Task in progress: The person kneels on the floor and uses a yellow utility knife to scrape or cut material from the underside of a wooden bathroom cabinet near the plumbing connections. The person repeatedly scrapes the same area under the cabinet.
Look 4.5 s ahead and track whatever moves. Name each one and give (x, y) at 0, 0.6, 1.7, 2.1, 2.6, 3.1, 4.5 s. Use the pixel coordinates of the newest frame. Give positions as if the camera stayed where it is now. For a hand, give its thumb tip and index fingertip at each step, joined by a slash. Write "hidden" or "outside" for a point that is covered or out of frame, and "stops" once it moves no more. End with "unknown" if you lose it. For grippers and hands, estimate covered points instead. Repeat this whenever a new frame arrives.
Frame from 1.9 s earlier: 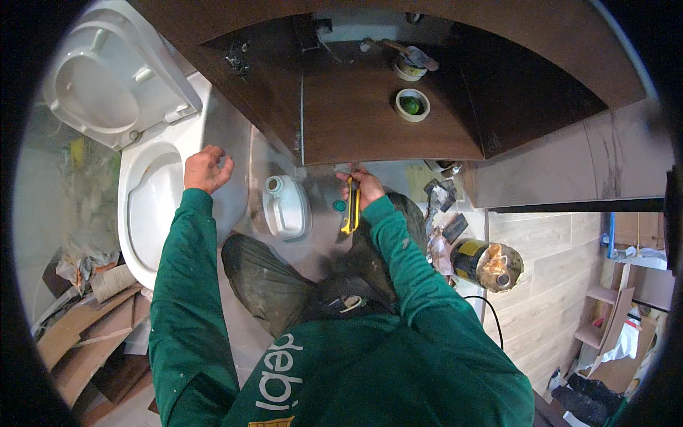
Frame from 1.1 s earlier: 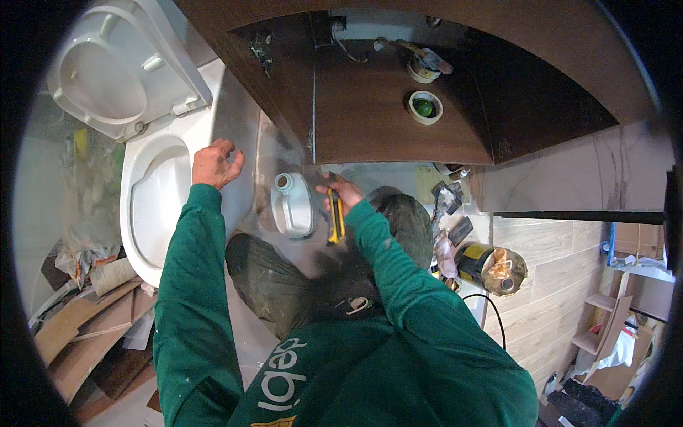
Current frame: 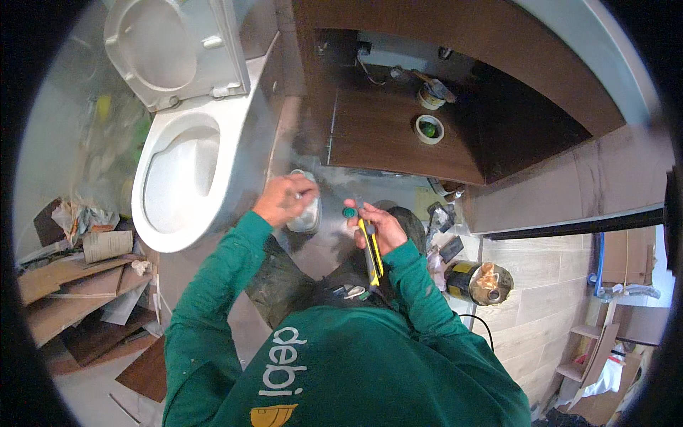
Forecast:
yellow and black utility knife: (369, 249) (364, 196) (359, 214) (353, 206) (354, 211) (347, 208) (357, 212)
left hand: (312, 197)/(317, 191) (259, 168)/(256, 162) stops
right hand: (368, 208)/(354, 206) (389, 183)/(384, 177) (368, 185)/(366, 177) (361, 178)/(362, 176) (360, 180)/(357, 175) (350, 179)/(348, 174) (360, 182)/(356, 174)

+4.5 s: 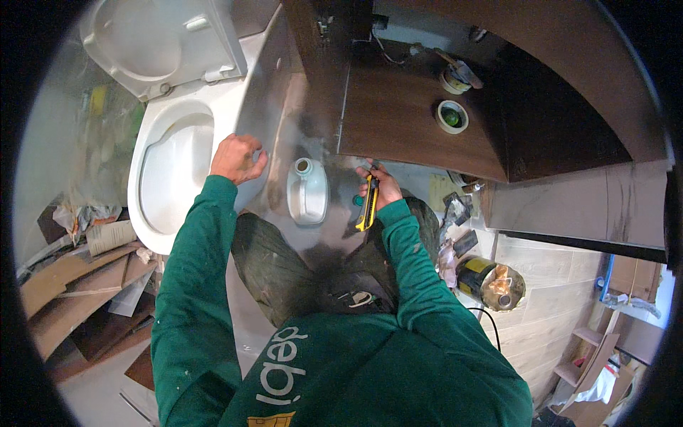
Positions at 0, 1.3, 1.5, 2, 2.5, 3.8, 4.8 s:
yellow and black utility knife: (368, 203) (365, 198) (364, 197) (364, 201) (351, 195) (362, 199) (357, 200)
right hand: (373, 170)/(369, 162) (372, 167)/(371, 161) (371, 166)/(370, 162) (370, 167)/(369, 162) (357, 163)/(358, 161) (367, 168)/(365, 161) (362, 167)/(360, 161)

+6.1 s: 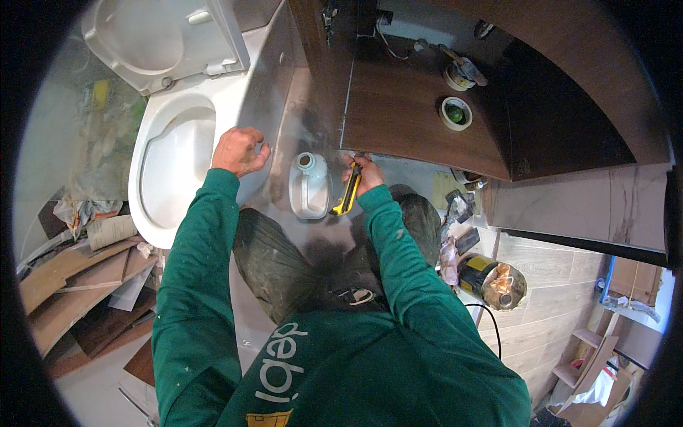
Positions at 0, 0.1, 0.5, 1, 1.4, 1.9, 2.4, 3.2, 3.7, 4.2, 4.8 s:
yellow and black utility knife: (349, 189) (349, 189) (349, 191) (345, 190) (343, 186) (345, 190) (349, 192) (345, 191) (347, 192) (336, 188) (334, 188)
right hand: (358, 158)/(358, 155) (355, 156)/(355, 154) (354, 159)/(353, 156) (354, 157)/(351, 155) (351, 154)/(349, 151) (349, 156)/(350, 153) (353, 160)/(351, 152) (352, 159)/(351, 152) (352, 158)/(350, 153) (342, 156)/(342, 152) (341, 155)/(343, 152)

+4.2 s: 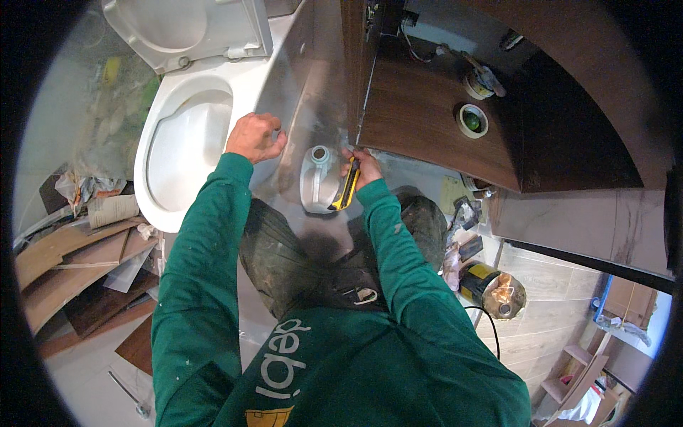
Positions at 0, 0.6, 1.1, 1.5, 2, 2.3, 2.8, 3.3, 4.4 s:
yellow and black utility knife: (347, 185) (344, 184) (349, 188) (339, 186) (342, 186) (341, 185) (339, 182) (369, 210) (351, 178)
right hand: (356, 152)/(356, 149) (355, 152)/(356, 149) (355, 153)/(355, 148) (351, 154)/(352, 149) (355, 152)/(353, 149) (352, 151)/(352, 147) (352, 147)/(350, 145) (379, 180)/(373, 180) (358, 151)/(360, 147)

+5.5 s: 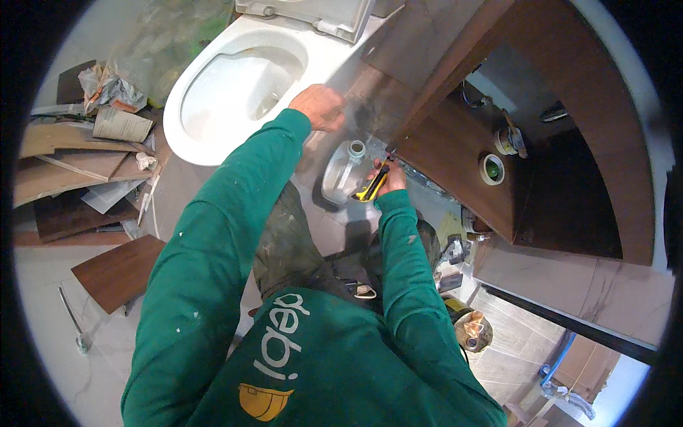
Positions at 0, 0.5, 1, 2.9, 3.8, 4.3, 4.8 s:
yellow and black utility knife: (374, 184) (357, 181) (375, 188) (372, 193) (369, 187) stops
right hand: (386, 161)/(388, 156) (372, 156)/(368, 153) (387, 167)/(387, 156) (384, 171)/(385, 161) (382, 165)/(382, 157) (385, 161)/(385, 155) (387, 166)/(387, 157)

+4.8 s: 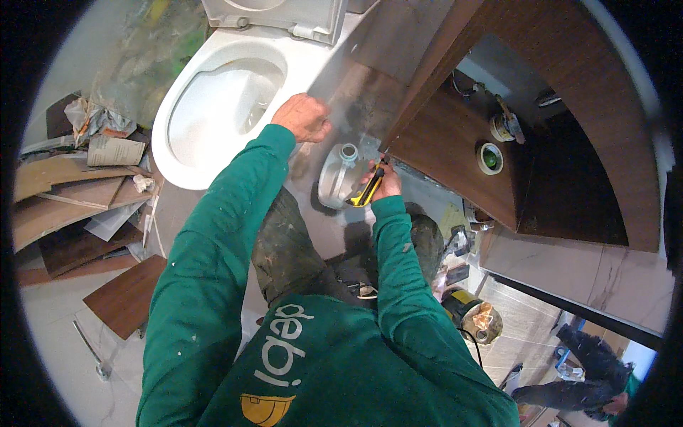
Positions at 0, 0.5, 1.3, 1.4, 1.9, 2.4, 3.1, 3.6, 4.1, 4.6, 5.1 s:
yellow and black utility knife: (369, 187) (366, 181) (363, 183) (364, 182) (354, 170) (367, 188) (364, 181) (361, 177) (360, 176) (374, 210) (413, 257)
left hand: (324, 124)/(315, 118) (324, 124)/(315, 118) (321, 123)/(316, 117) (321, 124)/(316, 117) (323, 124)/(315, 117) (323, 124)/(316, 118) (324, 123)/(315, 118) (322, 123)/(315, 117) (322, 123)/(317, 117) (322, 123)/(315, 118) (350, 129)/(347, 118)
right hand: (382, 165)/(382, 156) (379, 158)/(379, 155) (379, 162)/(379, 154) (379, 160)/(379, 153) (370, 150)/(368, 147) (380, 165)/(381, 156) (377, 160)/(377, 154) (375, 156)/(374, 154) (374, 155)/(374, 151) (381, 182)/(376, 175) (423, 223)/(403, 201)

